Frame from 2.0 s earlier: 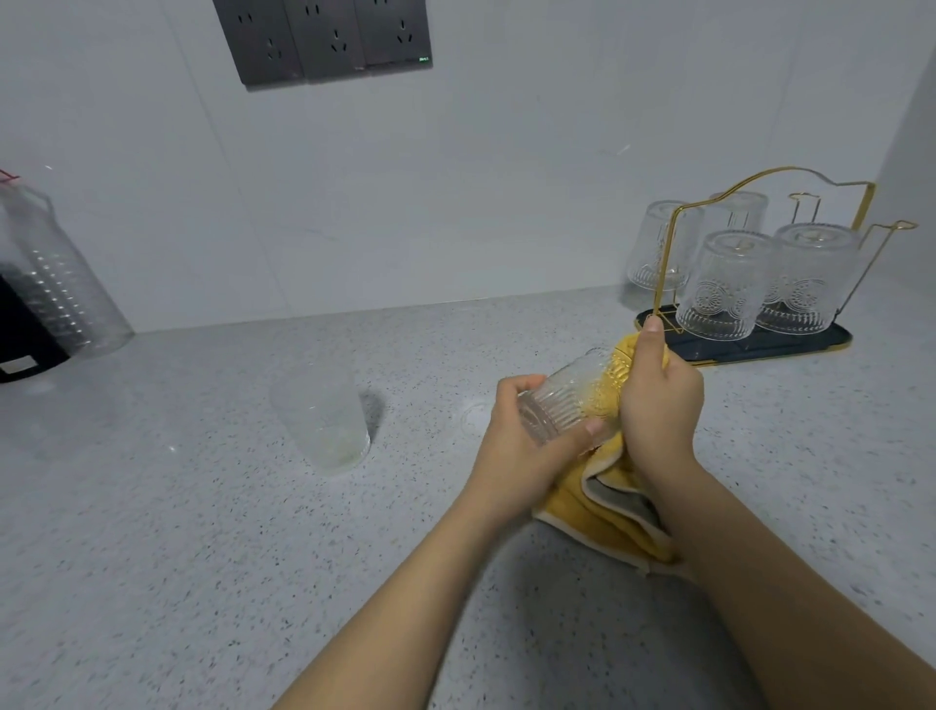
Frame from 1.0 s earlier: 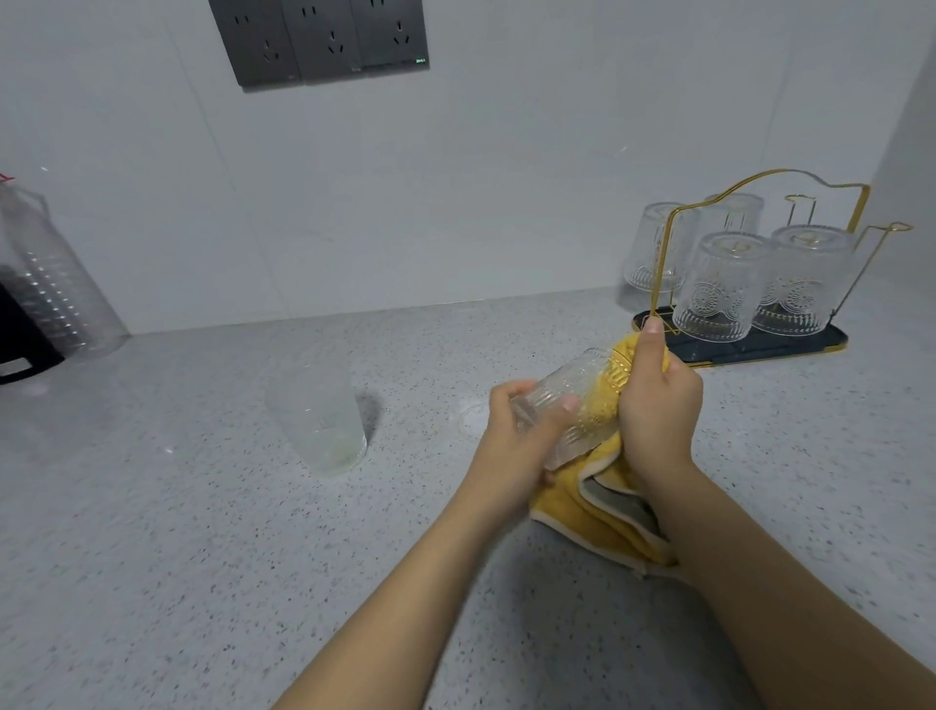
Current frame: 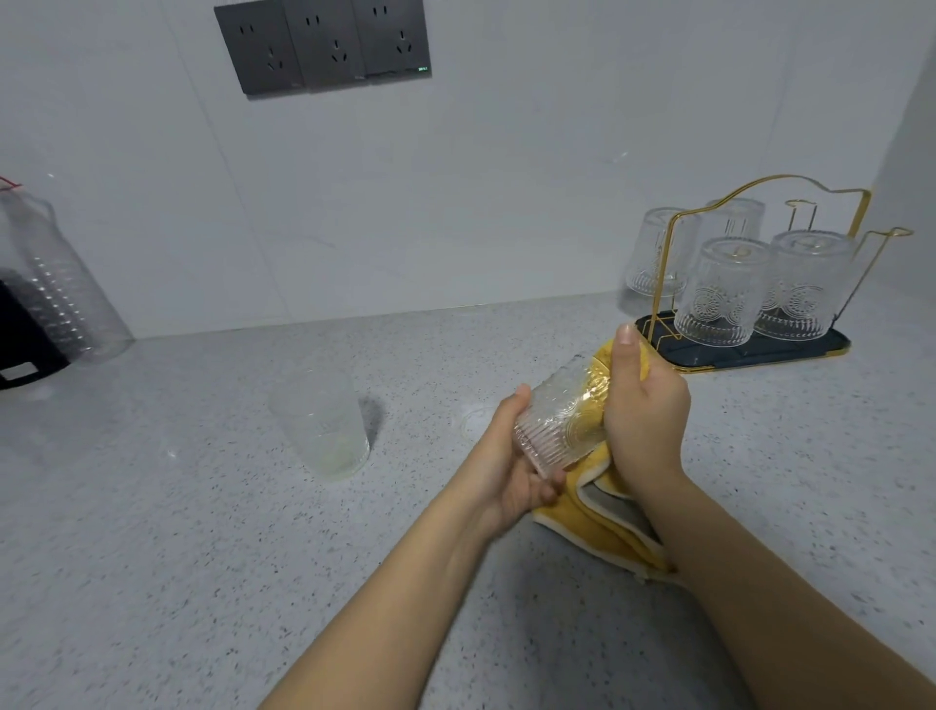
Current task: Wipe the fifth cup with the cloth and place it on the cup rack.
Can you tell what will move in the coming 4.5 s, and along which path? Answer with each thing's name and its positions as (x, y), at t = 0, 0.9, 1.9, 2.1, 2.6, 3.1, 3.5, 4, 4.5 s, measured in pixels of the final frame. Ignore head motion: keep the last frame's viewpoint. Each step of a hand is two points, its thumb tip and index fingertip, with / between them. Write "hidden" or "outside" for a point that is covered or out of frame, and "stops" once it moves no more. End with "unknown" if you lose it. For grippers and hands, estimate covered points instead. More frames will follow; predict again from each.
clear ribbed glass cup: (565, 414) (570, 400) (573, 401) (571, 398) (574, 385) (793, 296) outside (917, 234) (886, 274)
yellow cloth: (601, 498) (606, 490) (606, 491) (605, 491) (624, 484) (903, 484) outside outside outside
left hand: (534, 385)/(571, 420) (586, 411)/(549, 388) (591, 402)/(547, 390) (594, 418)/(545, 383) (543, 360)/(566, 377) (783, 251)/(717, 282) outside/(867, 146) outside/(890, 162) outside/(856, 224)
right hand: (626, 326)/(621, 390) (651, 320)/(641, 383) (658, 321)/(646, 384) (662, 319)/(647, 382) (695, 318)/(675, 367) outside outside outside outside

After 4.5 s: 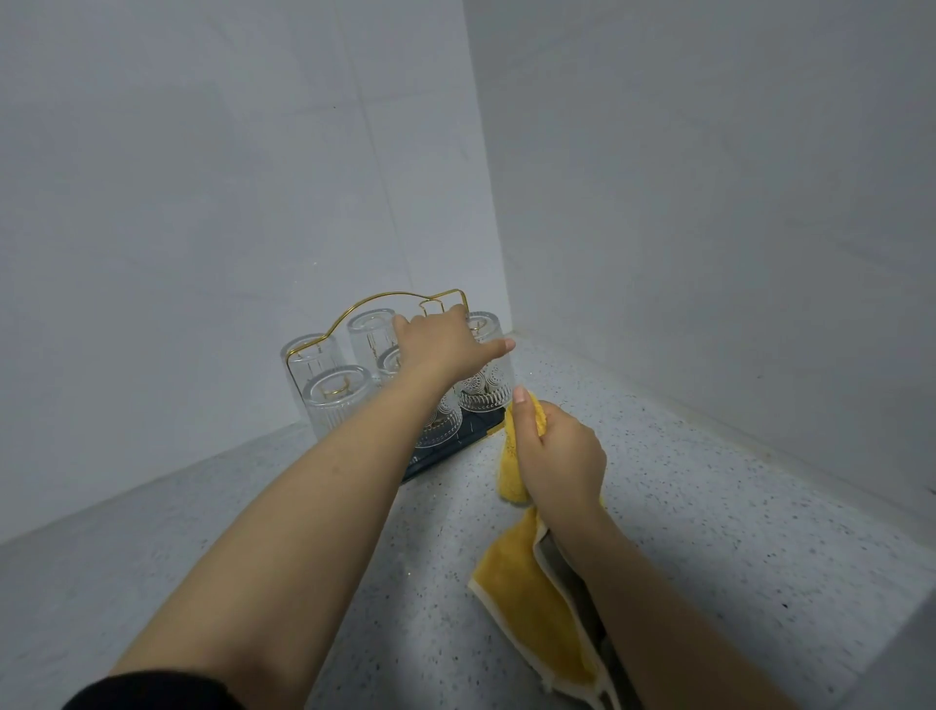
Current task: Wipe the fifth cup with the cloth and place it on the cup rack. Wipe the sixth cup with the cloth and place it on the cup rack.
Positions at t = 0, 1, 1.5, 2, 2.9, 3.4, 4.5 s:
yellow cloth: (535, 578) (203, 694) outside outside outside outside outside
left hand: (513, 336)/(461, 319) (82, 552)/(146, 588) outside outside outside outside outside
right hand: (521, 387)/(526, 439) (175, 531)/(175, 603) outside outside outside outside outside

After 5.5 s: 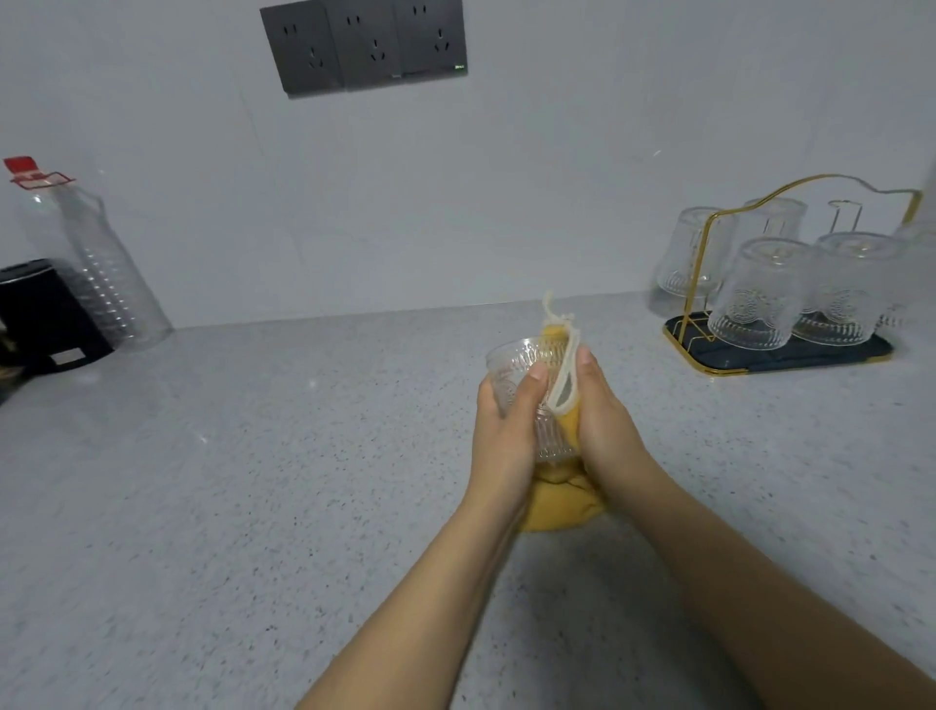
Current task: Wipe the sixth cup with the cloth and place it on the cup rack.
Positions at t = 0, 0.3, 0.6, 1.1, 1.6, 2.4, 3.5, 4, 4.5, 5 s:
clear ribbed glass cup: (531, 398) (536, 395) (570, 399) (575, 417) (572, 417) (564, 405) (590, 420) (578, 427) (559, 416) (558, 416)
yellow cloth: (562, 476) (566, 481) (576, 482) (580, 492) (578, 494) (574, 482) (579, 499) (590, 498) (582, 471) (579, 476)
left hand: (541, 372)/(535, 372) (544, 370)/(534, 378) (564, 353)/(574, 366) (587, 367)/(576, 373) (588, 379)/(569, 371) (552, 349)/(560, 352) (588, 363)/(591, 363) (583, 375)/(571, 374) (564, 358)/(561, 364) (536, 360)/(545, 374)
right hand: (578, 343)/(545, 344) (571, 366)/(554, 339) (619, 346)/(564, 366) (625, 342)/(568, 364) (623, 342)/(562, 366) (622, 350)/(574, 350) (631, 342)/(568, 360) (636, 343)/(569, 361) (618, 344)/(561, 354) (604, 345)/(562, 354)

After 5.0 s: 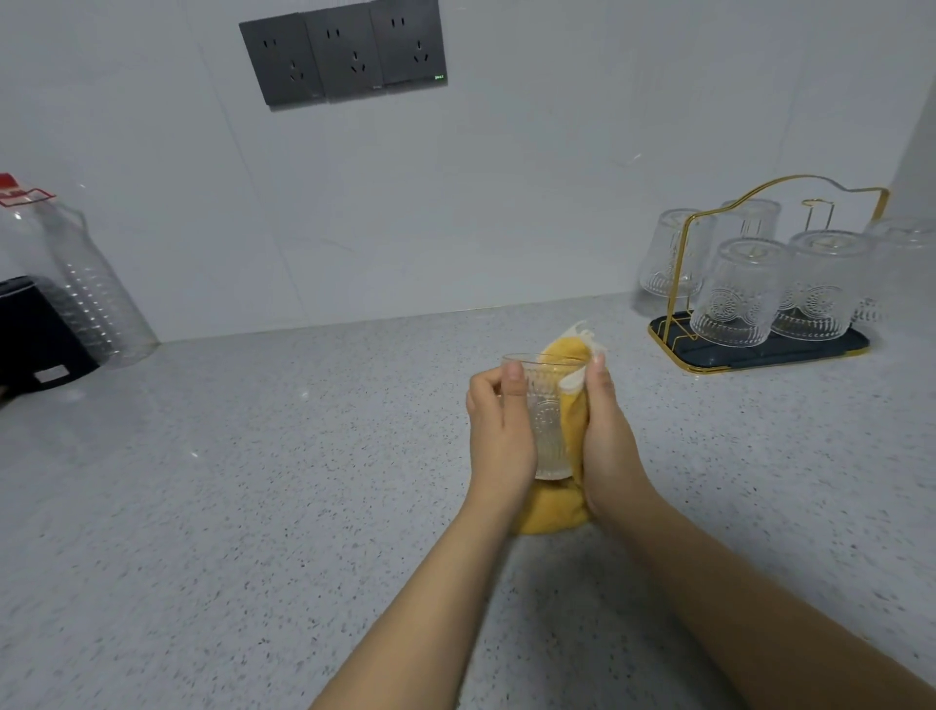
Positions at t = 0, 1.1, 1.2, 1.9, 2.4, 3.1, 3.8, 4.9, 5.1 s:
clear ribbed glass cup: (543, 417) (555, 402) (543, 404) (541, 431) (549, 427) (552, 418) (538, 422) (531, 439) (539, 421)
left hand: (519, 363)/(529, 377) (561, 375)/(525, 358) (539, 375)/(514, 365) (514, 360)/(526, 393) (496, 369)/(515, 381) (513, 376)/(529, 370) (517, 376)/(521, 372) (503, 377)/(515, 446) (500, 354)/(534, 381)
right hand: (585, 346)/(546, 356) (620, 332)/(614, 388) (591, 339)/(596, 393) (535, 448)/(513, 424) (570, 417)/(515, 408) (559, 413)/(526, 401) (545, 400)/(518, 403) (511, 479)/(489, 463) (538, 439)/(507, 414)

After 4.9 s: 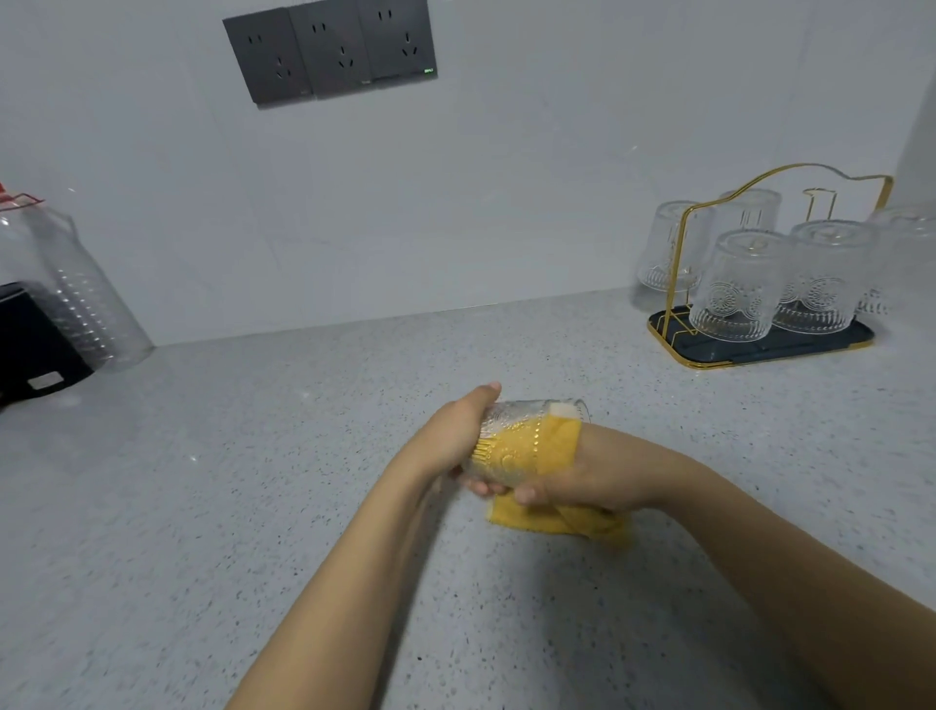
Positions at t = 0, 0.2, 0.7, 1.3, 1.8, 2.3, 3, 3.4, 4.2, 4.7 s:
clear ribbed glass cup: (526, 441) (535, 423) (546, 420) (540, 423) (536, 418) (531, 448) (536, 436) (537, 428) (532, 427) (565, 432)
yellow cloth: (551, 476) (572, 474) (562, 487) (574, 476) (575, 470) (545, 461) (549, 460) (577, 472) (574, 472) (608, 449)
left hand: (498, 378)/(511, 448) (493, 355)/(529, 382) (506, 361)/(521, 423) (506, 368)/(523, 381) (491, 360)/(530, 367) (503, 372)/(522, 427) (500, 368)/(513, 417) (506, 391)/(524, 362) (509, 379)/(522, 373) (558, 391)/(572, 419)
right hand: (505, 484)/(483, 468) (531, 443)/(501, 417) (526, 467)/(504, 450) (567, 424)/(511, 412) (559, 391)/(521, 399) (500, 466)/(481, 473) (501, 477)/(486, 464) (560, 380)/(513, 404) (560, 389)/(515, 410) (569, 381)/(620, 407)

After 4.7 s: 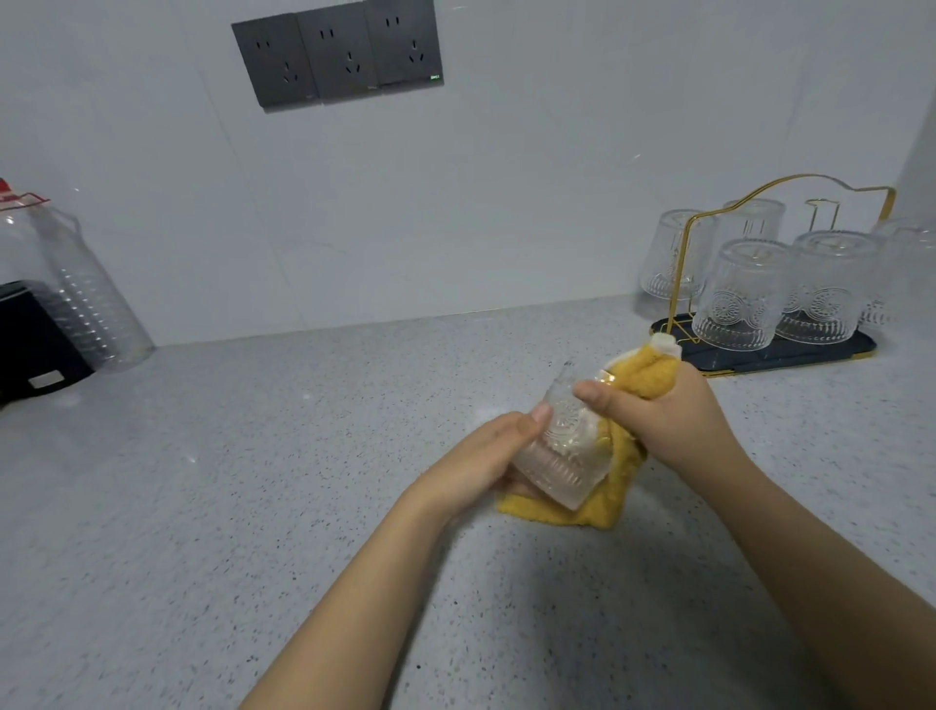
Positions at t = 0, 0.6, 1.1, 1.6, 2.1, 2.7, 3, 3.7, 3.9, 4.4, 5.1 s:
clear ribbed glass cup: (567, 439) (505, 402) (515, 407) (532, 407) (546, 439) (566, 461) (583, 413) (575, 414) stops
yellow cloth: (611, 457) (572, 454) (568, 455) (577, 460) (607, 426) (621, 435) (622, 463) (610, 466) stops
left hand: (561, 398)/(574, 426) (511, 360)/(518, 361) (521, 376)/(564, 383) (537, 373)/(544, 372) (595, 449)/(518, 376) (577, 389)/(586, 420) (620, 455)/(563, 393) (560, 396)/(567, 421) (547, 385)/(584, 435) (545, 389)/(590, 432) (603, 440)/(551, 404)
right hand: (572, 388)/(623, 415) (604, 353)/(564, 385) (593, 363)/(526, 388) (608, 366)/(533, 384) (663, 312)/(596, 343) (626, 342)/(627, 407) (673, 323)/(653, 387) (654, 328)/(643, 391) (658, 328)/(648, 388) (647, 329)/(640, 390) (659, 328)/(645, 387)

